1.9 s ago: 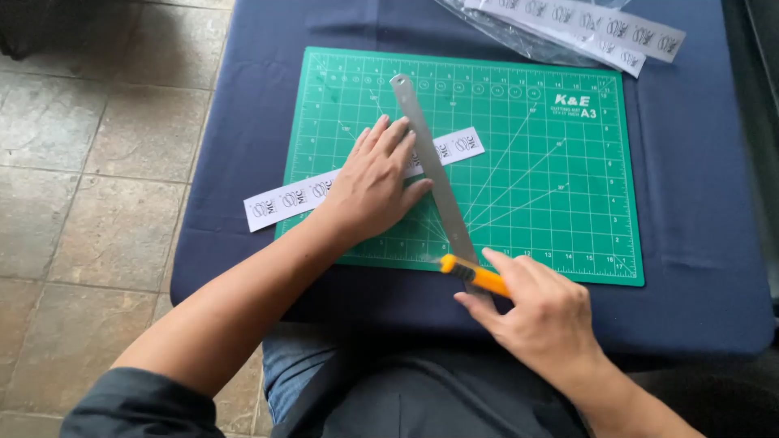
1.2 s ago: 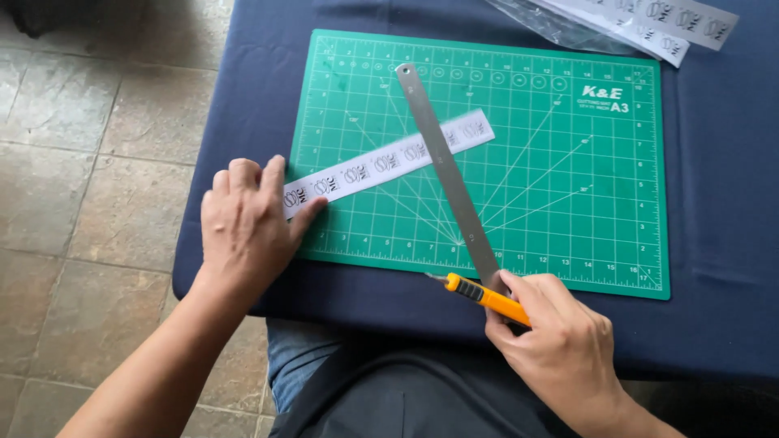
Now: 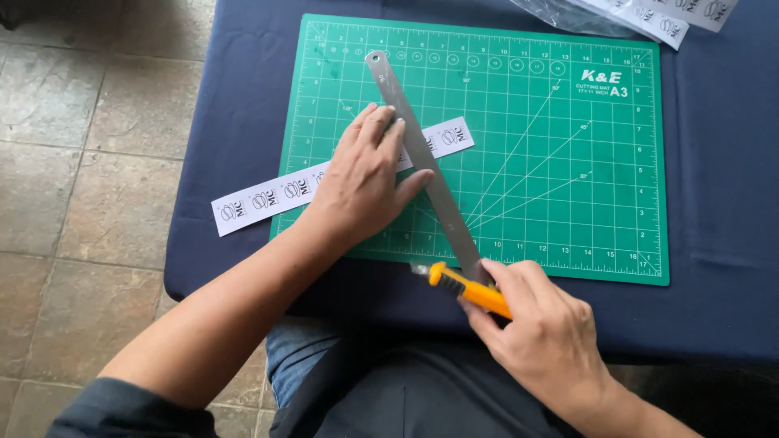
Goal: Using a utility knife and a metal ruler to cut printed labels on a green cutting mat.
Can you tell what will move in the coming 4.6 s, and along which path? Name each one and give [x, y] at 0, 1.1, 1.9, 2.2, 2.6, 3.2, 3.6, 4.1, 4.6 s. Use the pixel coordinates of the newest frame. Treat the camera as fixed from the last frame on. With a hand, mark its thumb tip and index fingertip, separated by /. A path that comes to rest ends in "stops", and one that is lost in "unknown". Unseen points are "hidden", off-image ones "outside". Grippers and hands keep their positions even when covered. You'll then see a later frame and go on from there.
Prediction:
yellow utility knife: [469, 290] [498, 272] [480, 288] [481, 288] [479, 288] [527, 191] [488, 175] [480, 165] [479, 155]
left hand: [431, 178]/[402, 120] [439, 182]/[414, 115] stops
right hand: [473, 299]/[485, 265] [495, 296]/[498, 261] [488, 303]/[495, 274] [487, 303]/[494, 274] [487, 304]/[493, 273] [531, 228]/[524, 243] [494, 204]/[496, 150] [486, 189]/[489, 137] [484, 179]/[490, 123]

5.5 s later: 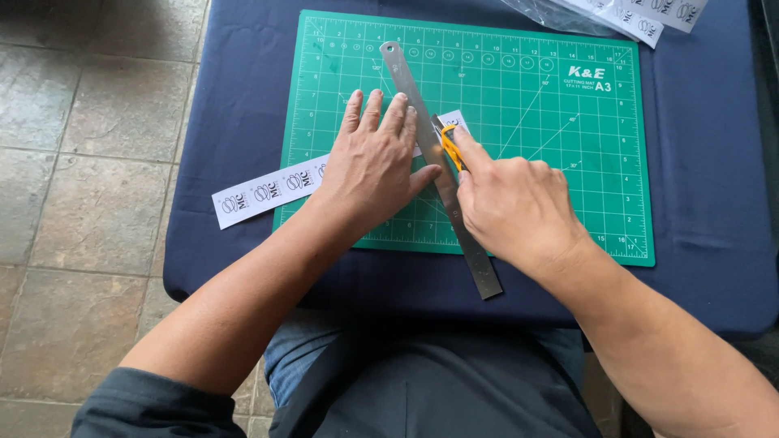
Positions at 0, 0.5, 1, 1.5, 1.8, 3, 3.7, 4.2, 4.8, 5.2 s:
yellow utility knife: [453, 148] [457, 166] [472, 182] [456, 143] [453, 146] [540, 157] [437, 246] stops
metal ruler: [439, 168] [439, 168] [439, 168] [439, 168] [439, 168] [439, 168] [412, 175] stops
left hand: [442, 170]/[414, 104] [446, 170]/[413, 105] [444, 171]/[413, 104] [442, 171]/[412, 103] [443, 171]/[413, 103] [417, 172]/[400, 108] [374, 153]/[368, 136] [398, 168]/[384, 119] stops
right hand: [466, 178]/[458, 126] [467, 198]/[462, 143] [489, 216]/[480, 163] [469, 172]/[463, 121] [466, 175]/[461, 124] [547, 182]/[556, 132] [441, 266]/[451, 231] stops

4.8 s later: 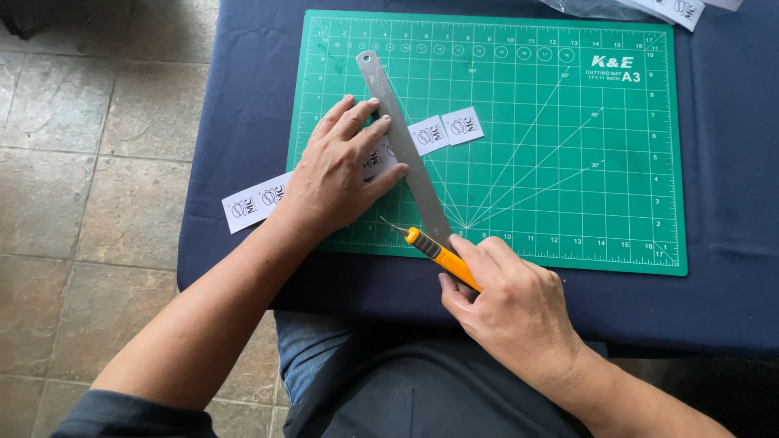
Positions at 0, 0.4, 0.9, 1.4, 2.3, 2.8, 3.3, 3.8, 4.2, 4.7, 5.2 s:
yellow utility knife: [441, 255] [441, 255] [459, 178] [435, 161] [433, 181] [459, 186] [576, 138] [476, 274] [482, 216] [477, 106] [490, 184]
metal ruler: [416, 178] [417, 178] [422, 182] [422, 182] [422, 182] [422, 182] [422, 182] [420, 181] [431, 148] stops
white strip of printed labels: [335, 174] [335, 174] [335, 174] [335, 174] [335, 174] [335, 174] [335, 174] [320, 179] [312, 172] [347, 134] [366, 121]
small square MC label: [463, 125] [463, 125] [463, 125] [463, 125] [463, 125] [463, 125] [466, 123] [586, 95] stops
small square MC label: hidden hidden hidden hidden hidden [435, 136] [448, 129] [571, 105] stops
left hand: [405, 172]/[390, 119] [405, 171]/[390, 118] [406, 171]/[389, 120] [407, 172]/[388, 121] [408, 170]/[387, 115] [408, 171]/[387, 118] [460, 196]/[440, 152] [354, 175]/[347, 146] [305, 203]/[294, 171] [342, 159]/[344, 125] [361, 134]/[375, 122]
right hand: [451, 272]/[453, 238] [453, 272]/[455, 239] [469, 204]/[470, 154] [450, 187]/[434, 137] [452, 218]/[439, 162] [476, 214]/[459, 159] [567, 166]/[582, 129] [462, 306]/[482, 257] [481, 250]/[492, 230] [475, 126]/[503, 112] [478, 198]/[505, 186]

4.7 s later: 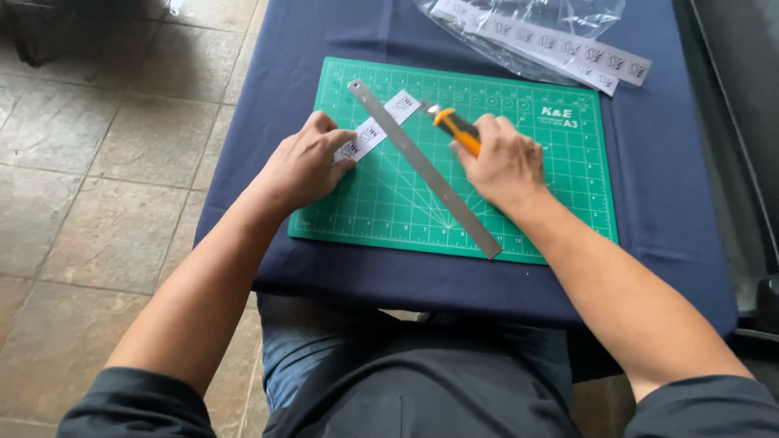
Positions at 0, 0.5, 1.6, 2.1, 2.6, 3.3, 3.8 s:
yellow utility knife: [459, 131] [469, 189] [442, 197] stops
white strip of printed labels: [354, 146] [371, 137] [364, 138] stops
left hand: [349, 166]/[352, 140] [366, 146]/[378, 138] [412, 139]/[390, 99] [413, 138]/[395, 99] [415, 139]/[395, 98] stops
right hand: [457, 146]/[479, 138] [459, 199]/[481, 192] [441, 204]/[458, 188] stops

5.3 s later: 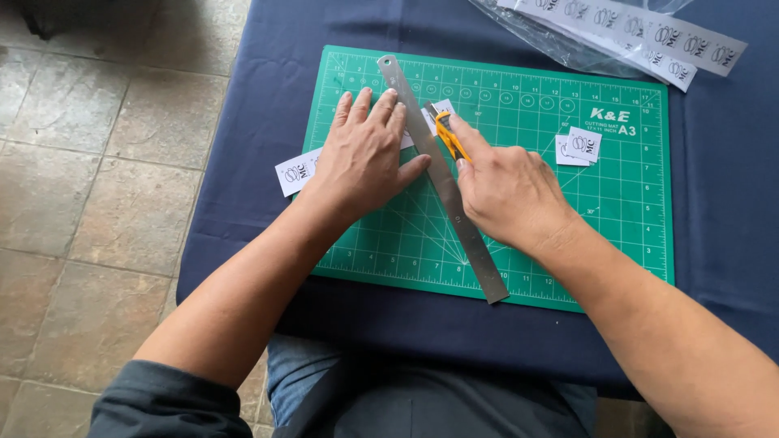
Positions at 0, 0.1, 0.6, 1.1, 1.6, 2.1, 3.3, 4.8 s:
yellow utility knife: [449, 137] [448, 138] [443, 140] [449, 156] [477, 179] [431, 240] [425, 248] [426, 247]
metal ruler: [441, 175] [441, 175] [441, 175] [441, 175] [441, 175] [417, 187] [409, 189] [409, 189]
white strip of printed labels: [368, 147] [368, 147] [368, 147] [368, 147] [368, 147] [356, 149] [348, 153] [348, 153]
left hand: [427, 162]/[401, 107] [427, 161]/[401, 107] [427, 161]/[401, 108] [435, 160]/[403, 100] [431, 161]/[402, 103] [390, 149]/[380, 105] [392, 157]/[372, 107] [406, 181]/[371, 108]
right hand: [468, 159]/[453, 117] [468, 157]/[451, 116] [461, 162]/[445, 119] [467, 187]/[456, 138] [487, 200]/[483, 150] [434, 260]/[445, 227] [436, 266]/[436, 225] [437, 266]/[437, 224]

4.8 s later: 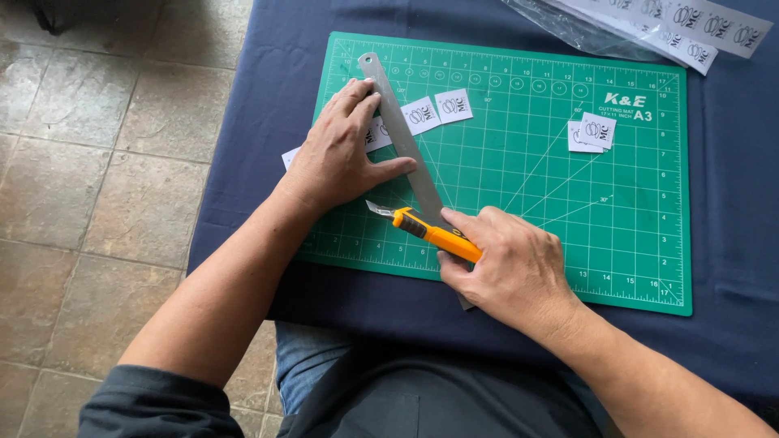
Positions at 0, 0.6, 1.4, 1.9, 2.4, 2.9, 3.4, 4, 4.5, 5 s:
yellow utility knife: [435, 236] [434, 234] [423, 139] [425, 138] [416, 141] [444, 174] [537, 162] [439, 257] [442, 256] [445, 253]
white strip of printed labels: [362, 139] [362, 139] [362, 139] [362, 139] [362, 139] [362, 139] [362, 139] [362, 149] [380, 137] [385, 136]
small square MC label: [454, 106] [454, 106] [454, 106] [454, 106] [454, 106] [454, 106] [479, 94] stops
small square MC label: hidden hidden hidden hidden hidden [426, 117] [452, 103] stops
left hand: [414, 169]/[379, 95] [412, 169]/[378, 95] [418, 169]/[378, 94] [419, 167]/[379, 94] [420, 166]/[378, 91] [421, 169]/[377, 96] [450, 175]/[436, 98] [384, 207]/[355, 133] [402, 161]/[376, 104] [408, 155]/[384, 98]
right hand: [445, 255]/[445, 212] [443, 254]/[445, 213] [440, 170]/[427, 119] [439, 166]/[427, 117] [433, 176]/[419, 123] [464, 205]/[448, 150] [531, 202]/[543, 175] [435, 276]/[450, 241] [438, 274]/[453, 239] [450, 271]/[461, 238]

